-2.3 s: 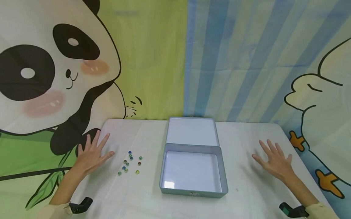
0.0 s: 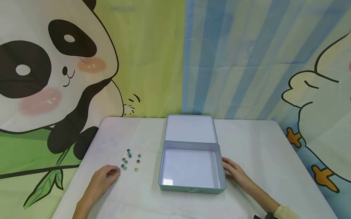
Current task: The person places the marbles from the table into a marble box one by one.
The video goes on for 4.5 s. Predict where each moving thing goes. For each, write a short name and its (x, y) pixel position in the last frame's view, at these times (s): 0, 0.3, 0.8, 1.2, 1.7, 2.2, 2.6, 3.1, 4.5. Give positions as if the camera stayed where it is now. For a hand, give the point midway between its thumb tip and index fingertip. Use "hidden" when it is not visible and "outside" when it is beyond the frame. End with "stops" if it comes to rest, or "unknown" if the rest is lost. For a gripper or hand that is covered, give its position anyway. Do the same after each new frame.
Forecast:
green glass marble: (118, 171) (124, 168) (150, 162) (170, 156) (202, 150) hidden hidden hidden (175, 175)
left hand: (117, 173) (122, 169) (148, 164) (169, 159) (200, 153) (212, 161) (213, 164) (214, 165) (116, 156)

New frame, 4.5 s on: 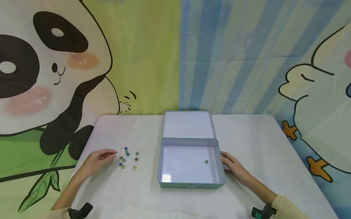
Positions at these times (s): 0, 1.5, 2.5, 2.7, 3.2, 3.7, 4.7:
blue glass marble: (121, 164) (119, 160) (146, 155) (150, 153) (179, 147) (208, 148) (214, 161)
left hand: (114, 155) (116, 162) (142, 156) (147, 154) (176, 148) (205, 150) (213, 163)

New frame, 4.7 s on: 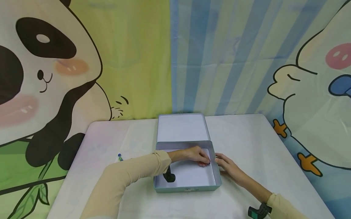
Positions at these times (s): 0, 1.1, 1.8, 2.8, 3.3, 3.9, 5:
blue glass marble: (208, 164) (162, 176) stops
brown glass marble: (115, 165) (115, 165) (115, 165) (115, 165) (115, 165) (133, 154) (208, 157)
left hand: (208, 164) (202, 152) (117, 151) (113, 166) (114, 167) (131, 156) (205, 157)

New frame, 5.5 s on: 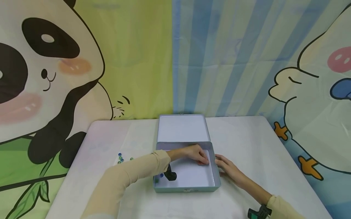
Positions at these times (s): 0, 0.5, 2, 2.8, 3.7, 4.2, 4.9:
dark blue glass marble: (120, 155) (120, 155) (120, 155) (122, 153) (131, 145) (154, 142) (204, 157)
left hand: (207, 164) (206, 166) (116, 152) (120, 153) (129, 146) (152, 143) (202, 157)

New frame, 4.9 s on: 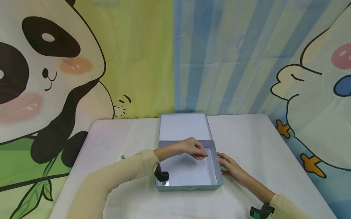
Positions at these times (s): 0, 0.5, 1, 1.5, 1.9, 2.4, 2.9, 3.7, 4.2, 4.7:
teal glass marble: (121, 162) (121, 162) (121, 162) (121, 162) (121, 162) (121, 162) (121, 162) (122, 161) (129, 156) (156, 149)
left hand: (205, 156) (208, 163) (206, 165) (207, 157) (180, 144) (138, 149) (118, 163) (120, 164) (126, 159) (154, 151)

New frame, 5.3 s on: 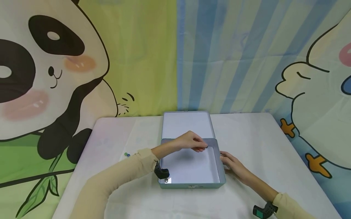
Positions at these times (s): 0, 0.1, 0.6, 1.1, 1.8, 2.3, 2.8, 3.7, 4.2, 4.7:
teal glass marble: (207, 147) (212, 149) hidden hidden (202, 167) stops
yellowish glass marble: (123, 169) (123, 169) (123, 169) (123, 169) (123, 169) (123, 169) (123, 169) (125, 167) (136, 163) (160, 150)
left hand: (205, 148) (210, 151) (208, 161) (208, 161) (195, 145) (134, 146) (122, 165) (124, 169) (134, 165) (158, 152)

